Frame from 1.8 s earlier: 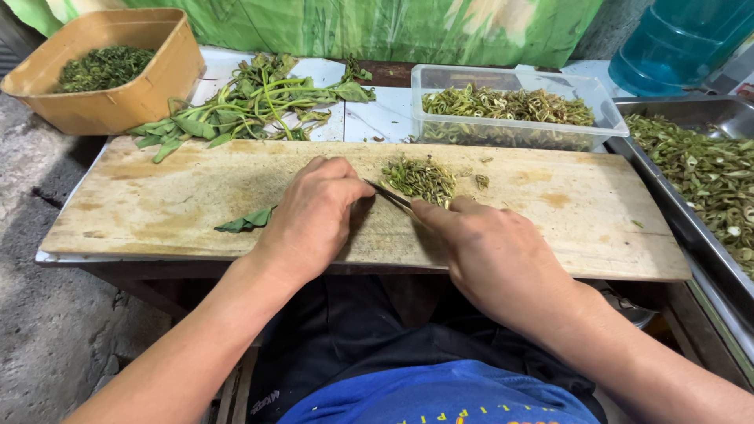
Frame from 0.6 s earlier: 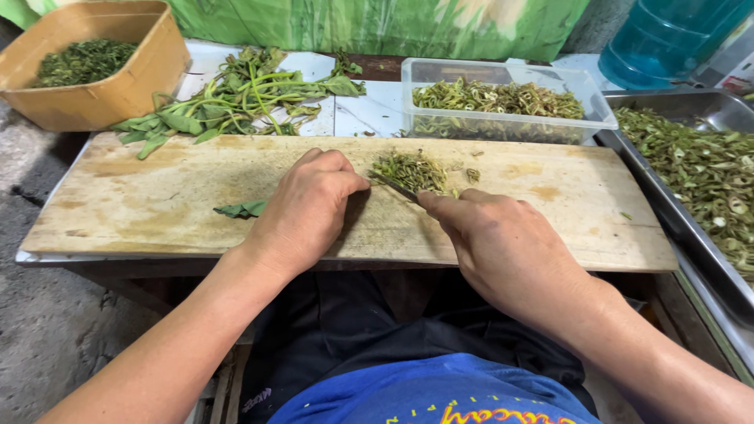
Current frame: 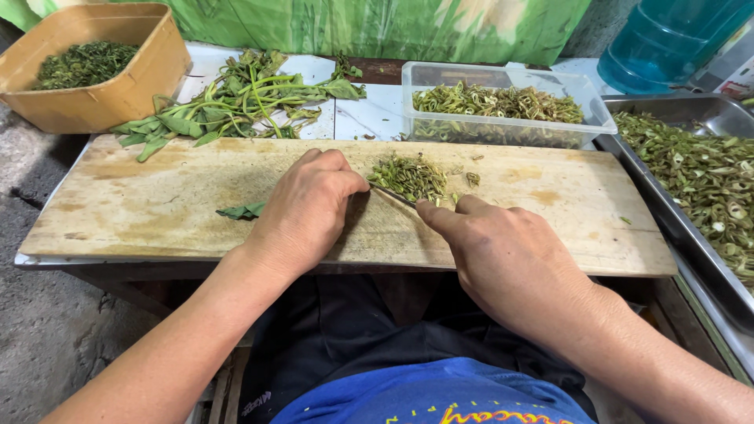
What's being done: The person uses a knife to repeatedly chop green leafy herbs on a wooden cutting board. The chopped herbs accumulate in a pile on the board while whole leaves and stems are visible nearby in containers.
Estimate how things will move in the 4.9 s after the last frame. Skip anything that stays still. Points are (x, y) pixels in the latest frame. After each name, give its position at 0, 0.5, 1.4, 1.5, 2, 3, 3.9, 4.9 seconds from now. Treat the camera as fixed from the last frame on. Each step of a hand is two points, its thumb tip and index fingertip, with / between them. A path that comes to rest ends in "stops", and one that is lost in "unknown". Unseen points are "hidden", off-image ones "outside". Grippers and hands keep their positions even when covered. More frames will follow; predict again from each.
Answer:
right hand: (464, 243)/(424, 206) (443, 226)/(420, 201) (442, 222)/(417, 200) (452, 221)/(427, 197) (453, 236)/(417, 204) (444, 235)/(409, 206) (438, 227)/(411, 205) (445, 232)/(412, 204)

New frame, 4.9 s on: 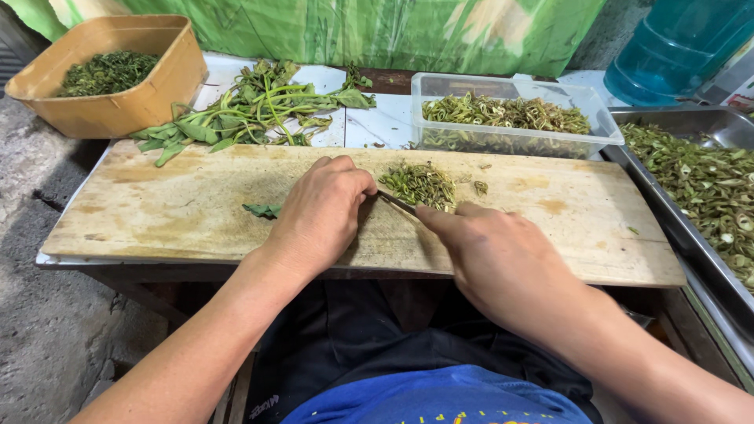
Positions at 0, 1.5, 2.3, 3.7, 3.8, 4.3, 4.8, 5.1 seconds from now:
small kitchen knife: (399, 204) (409, 208) (411, 201) (416, 202) (412, 201) (404, 206) (419, 204) (418, 206)
right hand: (454, 240)/(421, 212) (459, 241)/(431, 217) (458, 229)/(433, 210) (458, 229)/(435, 207) (462, 232)/(437, 210) (459, 241)/(427, 217) (460, 228)/(438, 208) (463, 235)/(442, 212)

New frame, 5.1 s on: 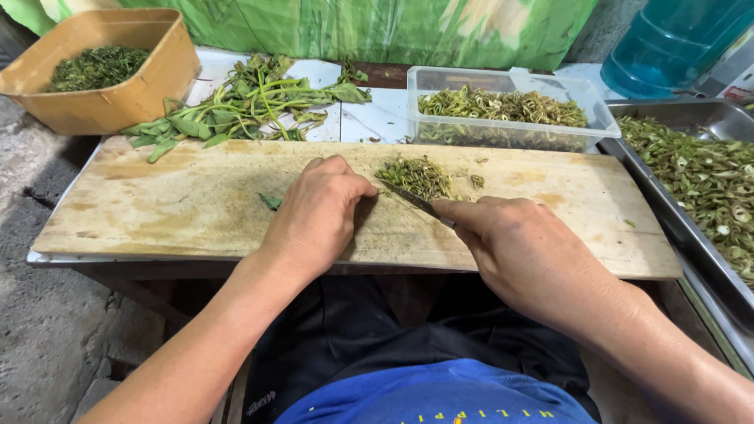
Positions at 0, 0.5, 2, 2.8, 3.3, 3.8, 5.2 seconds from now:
small kitchen knife: (415, 200) (394, 197) (407, 197) (416, 194) (401, 199) (411, 196) (401, 191)
herb stem with dark green leaves: (271, 201) (270, 199) (277, 200) (279, 199) (277, 200) (281, 201) (329, 211)
left hand: (356, 194)/(371, 193) (356, 201)/(370, 192) (358, 201)/(371, 195) (353, 202)/(373, 190) (349, 205)/(372, 193) (353, 197)/(375, 187) (265, 110)/(286, 117)
right hand: (461, 230)/(439, 206) (450, 235)/(417, 208) (463, 235)/(427, 202) (463, 224)/(439, 204) (462, 239)/(421, 202) (460, 227)/(433, 205) (456, 232)/(427, 201)

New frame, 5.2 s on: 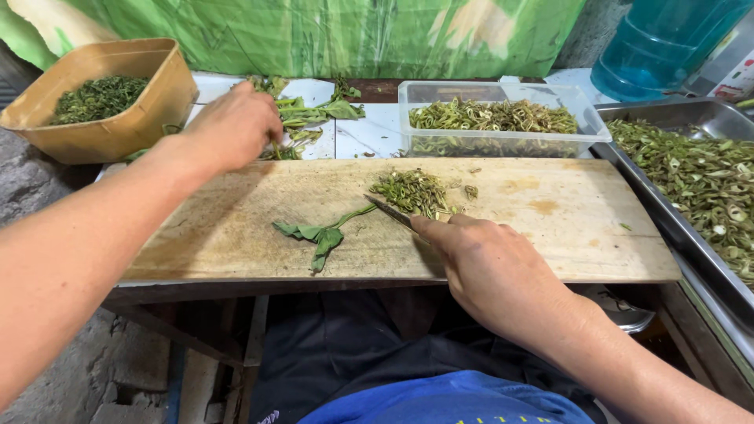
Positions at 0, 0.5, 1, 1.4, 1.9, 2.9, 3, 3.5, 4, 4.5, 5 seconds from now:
herb stem with dark green leaves: (324, 233) (324, 233) (361, 216) hidden hidden (273, 239) stops
herb stem with curled light green leaf: hidden (289, 32) (238, 236) (245, 232) (241, 235) stops
left hand: (259, 136)/(280, 141) (256, 58)/(277, 53) (327, 213)/(343, 197) (357, 213)/(354, 208) (354, 214)/(359, 211) (346, 224)/(355, 222) (343, 230)/(356, 224) (349, 228)/(361, 219) (344, 235)/(355, 230) (347, 232)/(359, 225) (343, 231)/(354, 228)
right hand: (448, 251)/(418, 221) (444, 252)/(417, 224) (433, 248)/(417, 227) (441, 248)/(424, 226) (448, 252)/(419, 222) (450, 255)/(416, 227) (452, 259)/(413, 225) (434, 252)/(405, 225) (447, 260)/(407, 226) stops

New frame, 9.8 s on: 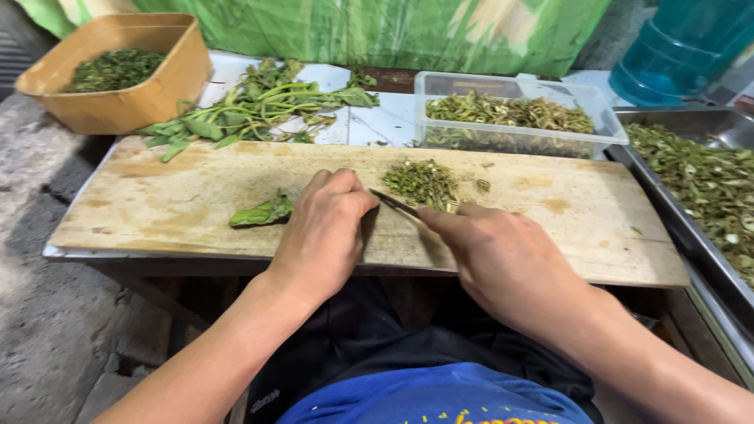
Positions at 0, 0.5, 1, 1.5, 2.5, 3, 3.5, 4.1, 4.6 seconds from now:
left hand: (361, 214)/(373, 208) (356, 213)/(368, 215) (362, 215)/(371, 208) (345, 223)/(365, 212) (354, 216)/(371, 211) stops

